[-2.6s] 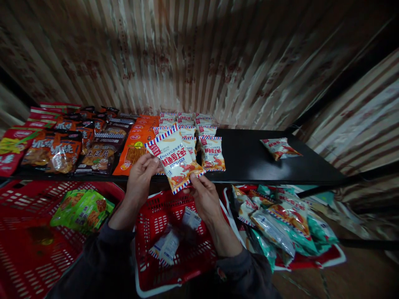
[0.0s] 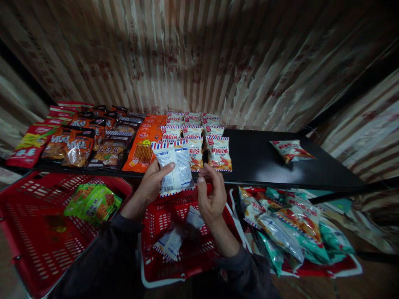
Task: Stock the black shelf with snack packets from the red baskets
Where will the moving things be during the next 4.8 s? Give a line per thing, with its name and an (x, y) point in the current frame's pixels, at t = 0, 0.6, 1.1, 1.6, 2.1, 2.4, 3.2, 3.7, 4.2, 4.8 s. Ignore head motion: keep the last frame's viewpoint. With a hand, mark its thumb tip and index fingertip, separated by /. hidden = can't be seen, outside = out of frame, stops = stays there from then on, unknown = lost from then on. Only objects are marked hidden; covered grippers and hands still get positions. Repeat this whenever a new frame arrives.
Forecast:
white shrimp snack packet with striped edges: (174, 166) (190, 186) (187, 186) (169, 166) (171, 164) (175, 162) (176, 160) (173, 160) (183, 165) (194, 165)
left hand: (175, 163)/(173, 155) (192, 179)/(194, 172) (184, 169)/(188, 168) (158, 152)/(162, 151) (165, 158)/(169, 153) (172, 162)/(174, 155) (168, 157)/(171, 155) (167, 156)/(169, 153) (178, 161)/(179, 160) (177, 166)/(185, 163)
right hand: (200, 183)/(203, 167) (206, 170)/(202, 169) (206, 170)/(200, 169) (185, 180)/(182, 173) (185, 177)/(183, 173) (189, 175)/(188, 169) (190, 175)/(189, 166) (189, 178)/(197, 162) (176, 191)/(188, 165) (196, 179)/(206, 159)

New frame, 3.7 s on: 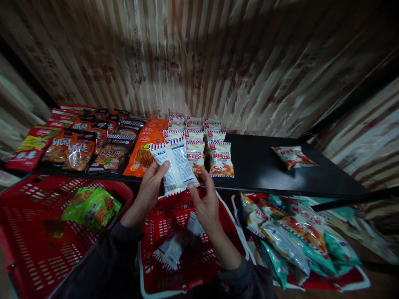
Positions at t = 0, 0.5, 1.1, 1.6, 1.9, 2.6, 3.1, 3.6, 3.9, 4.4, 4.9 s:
white shrimp snack packet with striped edges: (175, 166) (186, 171) (197, 171) (191, 176) (185, 179) (184, 180) (194, 172) (194, 172) (200, 174) (234, 173) (256, 175)
left hand: (169, 162)/(171, 159) (181, 168)/(181, 166) (179, 173)/(187, 170) (180, 167)/(183, 165) (178, 167)/(180, 164) (179, 168)/(179, 164) (189, 179)/(189, 174) (192, 174)/(190, 174) (199, 175)/(197, 177) (220, 189)/(217, 187) (239, 209)/(233, 194)
right hand: (191, 185)/(199, 168) (179, 198)/(191, 172) (199, 186)/(209, 166) (203, 185)/(198, 172) (196, 181)/(193, 172) (191, 183)/(189, 174) (201, 178)/(200, 169) (201, 178)/(200, 169) (210, 179)/(206, 170) (243, 180)/(237, 172) (267, 179)/(260, 174)

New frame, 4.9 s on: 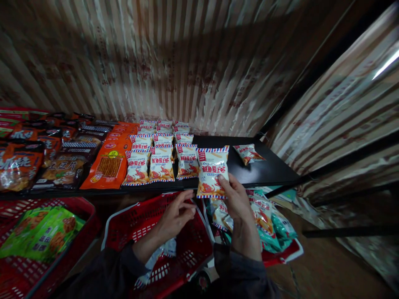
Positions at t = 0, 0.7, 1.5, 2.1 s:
white shrimp snack packet with striped edges: (213, 173) (215, 165) (220, 159) (229, 133)
left hand: (197, 208)/(195, 192) (206, 194)/(200, 181) (211, 182)/(207, 168) (222, 154)/(219, 143)
right hand: (220, 176)/(217, 171) (223, 172)/(224, 167) (228, 168)/(233, 166) (233, 142)/(237, 140)

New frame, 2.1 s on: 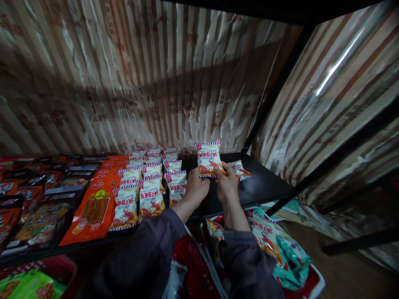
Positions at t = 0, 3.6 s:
white shrimp snack packet with striped edges: (209, 159) (187, 158)
left hand: (207, 181)/(203, 168) (197, 174)/(199, 171)
right hand: (214, 167)/(219, 163) (195, 160)/(193, 158)

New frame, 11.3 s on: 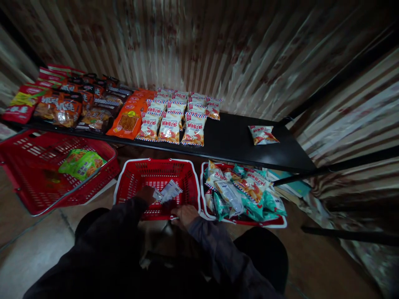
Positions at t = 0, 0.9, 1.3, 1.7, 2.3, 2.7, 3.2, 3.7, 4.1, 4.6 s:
white shrimp snack packet with striped edges: hidden hidden (167, 187) (178, 190) (168, 184) (177, 192) (187, 188) (189, 188) (191, 189) (202, 193)
right hand: (174, 223)/(172, 216) (170, 214)/(168, 200) (189, 190)/(185, 182) (199, 178)/(198, 175) (194, 188)/(194, 184) (202, 191)/(203, 189) (213, 189)/(209, 191) (201, 209)/(202, 207) (204, 214)/(202, 211) (213, 222)/(211, 216)

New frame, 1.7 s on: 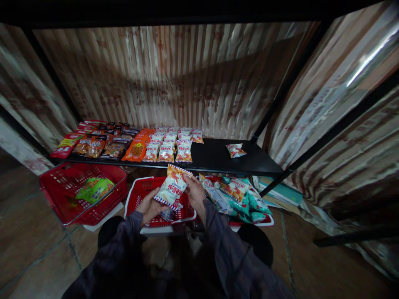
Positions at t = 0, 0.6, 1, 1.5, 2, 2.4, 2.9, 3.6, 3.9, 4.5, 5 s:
white shrimp snack packet with striped edges: (172, 187) (166, 183) (171, 186) (177, 182) (178, 182) (179, 182) (185, 181) (179, 160) (181, 155) stops
left hand: (160, 189)/(167, 188) (156, 185)/(158, 184) (158, 179)/(159, 182) (164, 175)/(162, 178) (162, 171)/(161, 174) (164, 168)/(163, 171) (168, 168)/(166, 172) (167, 150)/(165, 153) (169, 146)/(167, 148) (174, 148)/(172, 149) (181, 152)/(178, 150)
right hand: (184, 175)/(184, 175) (182, 183)/(183, 183) (186, 183)/(188, 185) (193, 181)/(193, 185) (186, 193)/(188, 196) (187, 194)/(188, 197) (192, 196)/(193, 199) (193, 160)/(190, 162) (193, 155)/(190, 159) (188, 161)/(189, 164) (193, 157)/(192, 157)

